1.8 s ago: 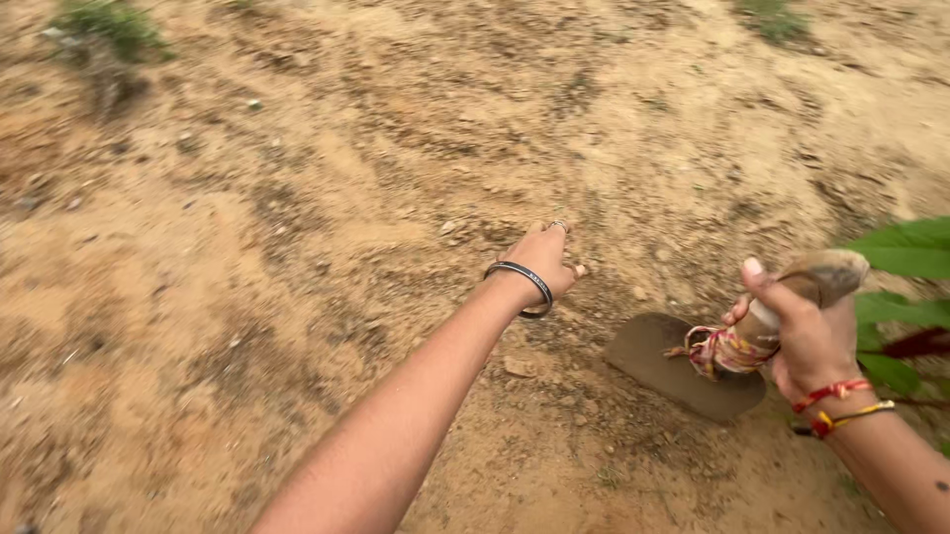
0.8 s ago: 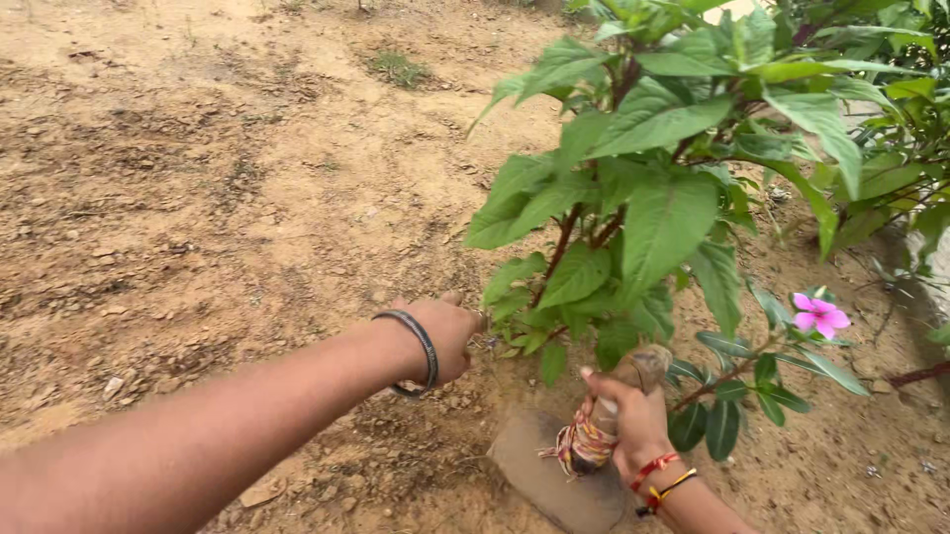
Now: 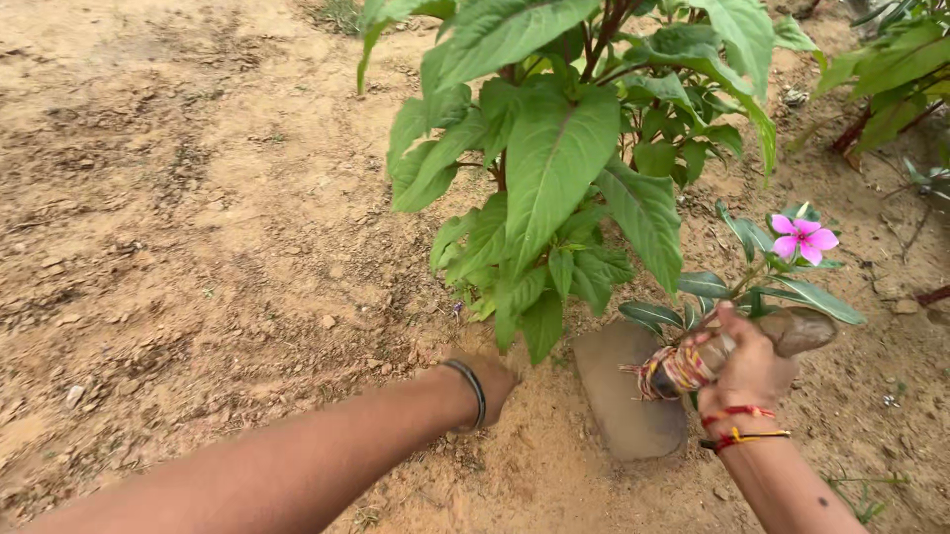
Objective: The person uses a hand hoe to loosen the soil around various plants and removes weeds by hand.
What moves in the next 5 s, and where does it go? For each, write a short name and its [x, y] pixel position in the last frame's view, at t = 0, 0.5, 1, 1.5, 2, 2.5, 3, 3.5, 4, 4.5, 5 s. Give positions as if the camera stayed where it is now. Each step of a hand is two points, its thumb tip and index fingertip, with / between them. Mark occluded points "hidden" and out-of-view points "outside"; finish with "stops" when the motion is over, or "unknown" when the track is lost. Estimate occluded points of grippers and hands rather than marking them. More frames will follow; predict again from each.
hand hoe with thread-wrapped wooden handle: [675, 371] [641, 397] [580, 373] [596, 402] [666, 452] [700, 497] [643, 450] [612, 438] [590, 395] [591, 363] [590, 338]
left hand: [480, 406]/[509, 384] [467, 419]/[485, 371] [459, 372]/[454, 373] [459, 376]/[458, 371] [504, 381]/[507, 371] [527, 366]/[524, 361] [547, 338]/[533, 337] [536, 334]/[529, 320] [542, 340]/[532, 306] [530, 342]/[531, 306] [531, 339]/[528, 316]
right hand: [728, 305]/[742, 313] [685, 339]/[700, 345] [621, 310]/[633, 311] [627, 325]/[627, 325] [720, 402]/[712, 386] outside/[738, 483] [637, 474]/[658, 476] [603, 461]/[624, 465] [583, 413]/[596, 420] [591, 371]/[583, 374] [580, 351]/[577, 351]

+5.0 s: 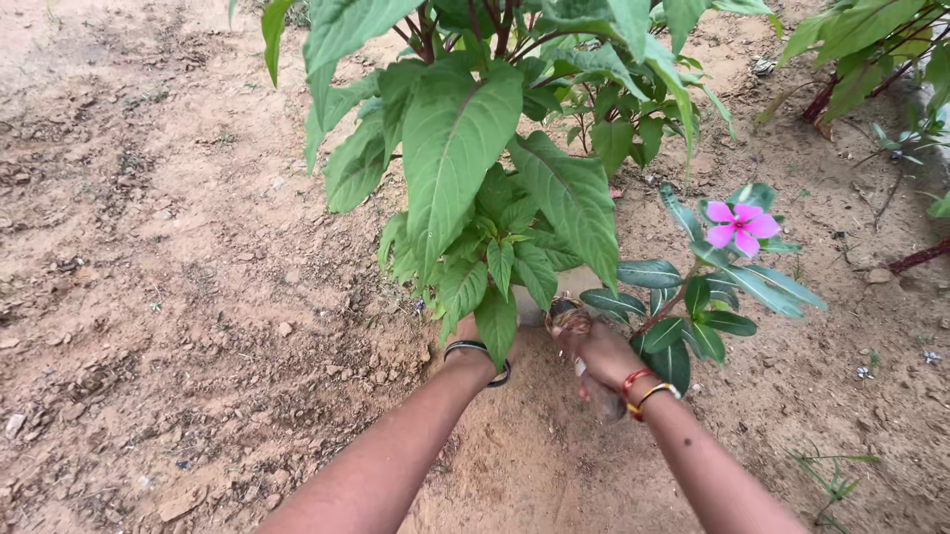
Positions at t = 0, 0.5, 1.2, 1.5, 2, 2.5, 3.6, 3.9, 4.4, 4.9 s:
hand hoe with thread-wrapped wooden handle: [567, 322] [570, 398] [584, 384] [572, 350] [616, 336] [876, 481] outside outside outside outside
small bunch of grassy weeds: [834, 484] [834, 484] [834, 484] [834, 484] [834, 484] [834, 484] [834, 484] [834, 484] outside outside
left hand: [512, 328]/[508, 305] [539, 329]/[529, 322] [511, 343]/[500, 332] [539, 335]/[519, 327] [566, 299]/[556, 295] [652, 374]/[639, 361] [833, 424]/[818, 420] [882, 512]/[881, 514] [854, 519]/[825, 488] [896, 491]/[877, 487]
right hand: [557, 335]/[557, 335] [554, 396]/[554, 387] [617, 411]/[589, 368] [597, 329]/[601, 319] [623, 305]/[649, 259] outside outside outside outside outside

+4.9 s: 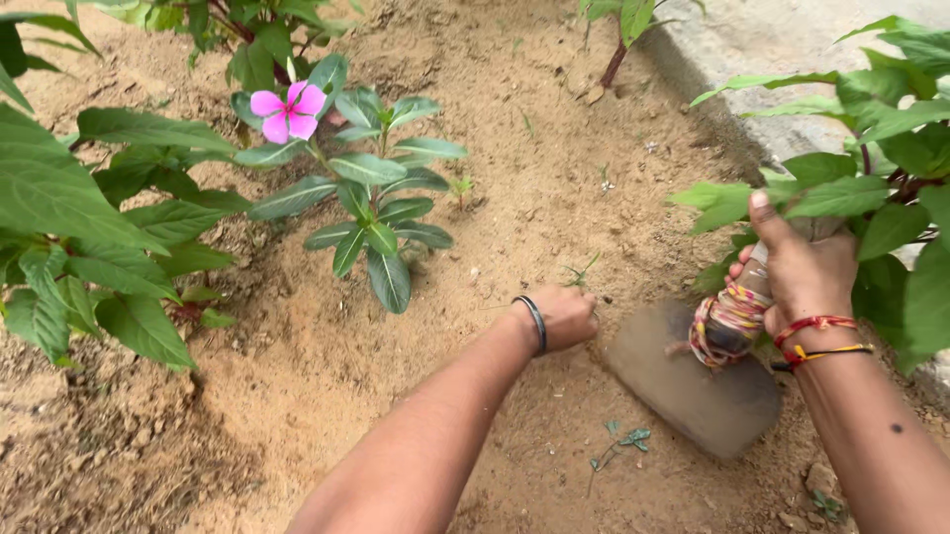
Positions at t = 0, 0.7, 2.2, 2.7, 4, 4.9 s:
hand hoe with thread-wrapped wooden handle: [724, 329] [705, 246] [515, 264] [464, 262] [510, 323] [522, 281]
small bunch of grassy weeds: [577, 280] [551, 268] hidden hidden hidden hidden
left hand: [575, 327]/[567, 330] [592, 292]/[587, 294] [423, 382]/[420, 383] [414, 415]/[388, 415] [399, 324]/[398, 326] [413, 330]/[414, 323]
right hand: [757, 199]/[777, 209] [771, 124]/[801, 147] [521, 158]/[563, 163] [473, 158]/[510, 167] [519, 210]/[545, 222] [573, 176]/[603, 199]

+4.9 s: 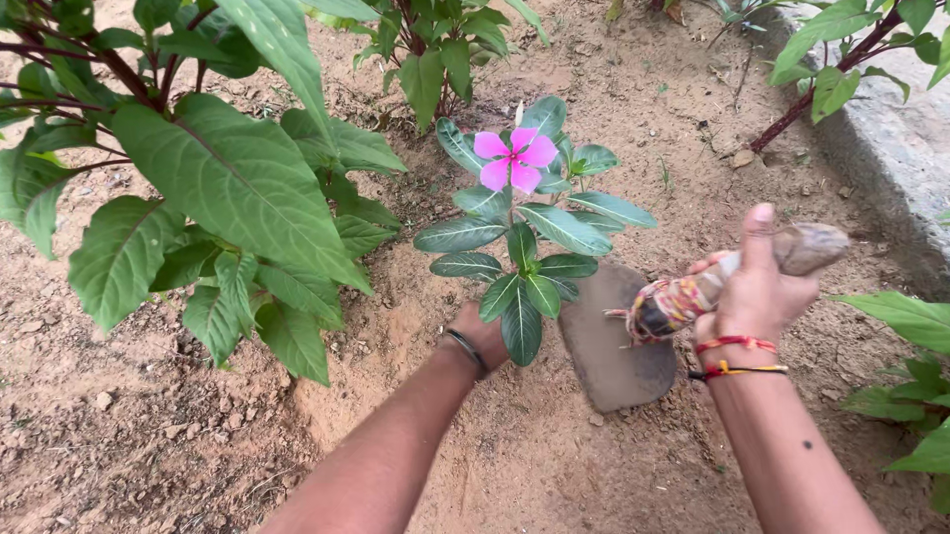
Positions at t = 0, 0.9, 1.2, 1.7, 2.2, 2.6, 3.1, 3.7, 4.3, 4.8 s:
hand hoe with thread-wrapped wooden handle: [665, 307] [679, 318] [671, 321] [662, 354] [641, 379] [585, 447] [833, 284] [743, 196] [695, 157] [703, 158]
small bunch of grassy weeds: hidden hidden hidden [504, 316] [467, 391] [487, 370] hidden hidden hidden hidden
left hand: [512, 327]/[513, 321] [543, 270]/[558, 262] [546, 342]/[542, 325] [502, 351]/[487, 342] [462, 377]/[458, 384] [492, 334]/[479, 351] [584, 327]/[579, 323] [630, 271]/[629, 270] [590, 232]/[584, 234] [598, 233]/[590, 234]
right hand: [766, 205]/[787, 236] [757, 200]/[763, 232] [752, 203]/[776, 234] [722, 219]/[740, 245] [694, 249]/[715, 268] [619, 326]/[628, 346] outside/[946, 203] [831, 73]/[850, 92] [749, 28]/[774, 46] [764, 34]/[789, 61]

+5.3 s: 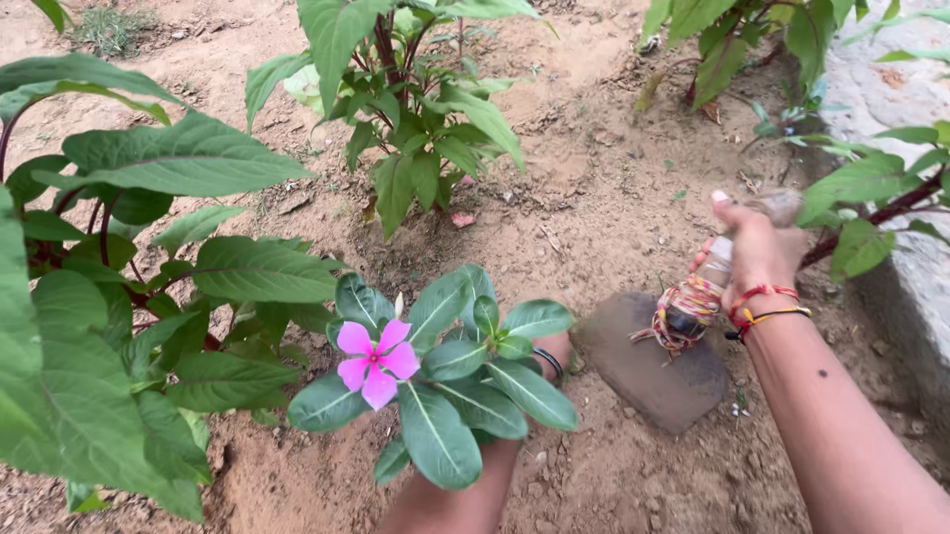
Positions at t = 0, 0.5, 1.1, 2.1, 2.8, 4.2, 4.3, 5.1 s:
hand hoe with thread-wrapped wooden handle: [684, 313] [764, 372] [762, 413] [697, 426] [750, 441] [733, 374] [731, 380] [757, 383]
small bunch of grassy weeds: hidden hidden [604, 314] hidden hidden hidden hidden [715, 282]
left hand: [556, 334]/[548, 331] [575, 316]/[565, 311] [618, 334]/[597, 340] [619, 327]/[622, 324] [621, 309]/[626, 308] [644, 287]/[639, 283] [646, 287]/[643, 285] [715, 300]/[701, 294]
right hand: [719, 201]/[741, 216] [855, 289]/[871, 302] [906, 471]/[896, 470] [689, 459]/[712, 416] [739, 488]/[776, 448] [715, 406]/[770, 365] [707, 412]/[766, 376] [731, 424]/[796, 387]

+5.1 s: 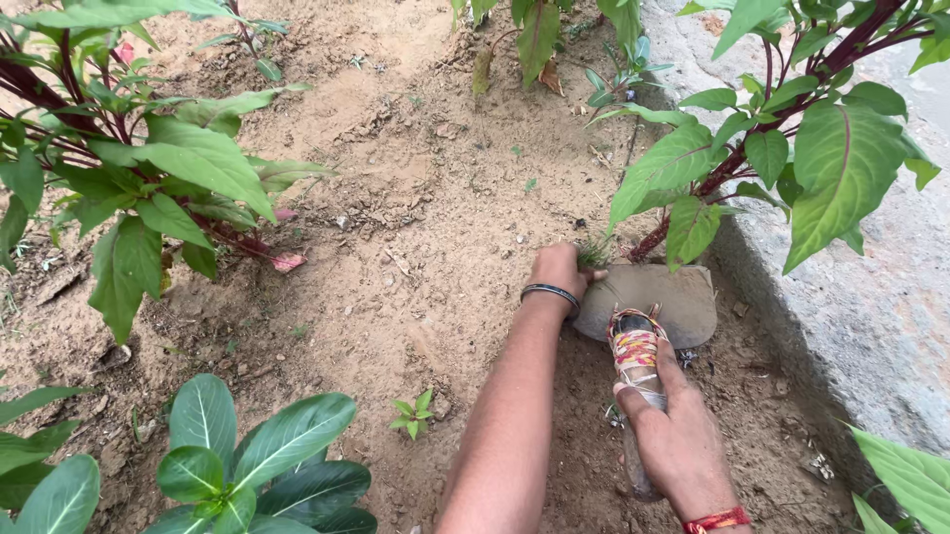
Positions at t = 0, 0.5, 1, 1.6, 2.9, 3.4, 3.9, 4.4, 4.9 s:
hand hoe with thread-wrapped wooden handle: [637, 346] [631, 348] [604, 395] [586, 371] [548, 330] [567, 341] [477, 297] [414, 239] outside
small bunch of grassy weeds: [591, 255] [562, 250] [504, 274] [498, 244] [473, 249] [483, 232] [388, 264] [127, 418] outside
left hand: [594, 272]/[582, 269] [558, 255]/[559, 256] [513, 285]/[507, 285] [509, 252]/[498, 263] [479, 262]/[468, 264] [485, 250]/[476, 253] [420, 299]/[404, 316] [72, 493]/[88, 533] outside
right hand: [621, 391]/[668, 340] [627, 389]/[658, 338] [599, 441]/[635, 384] [586, 410]/[613, 356] [549, 380]/[574, 331] [573, 353]/[574, 335] [498, 323]/[496, 291] [407, 375]/[402, 327] outside

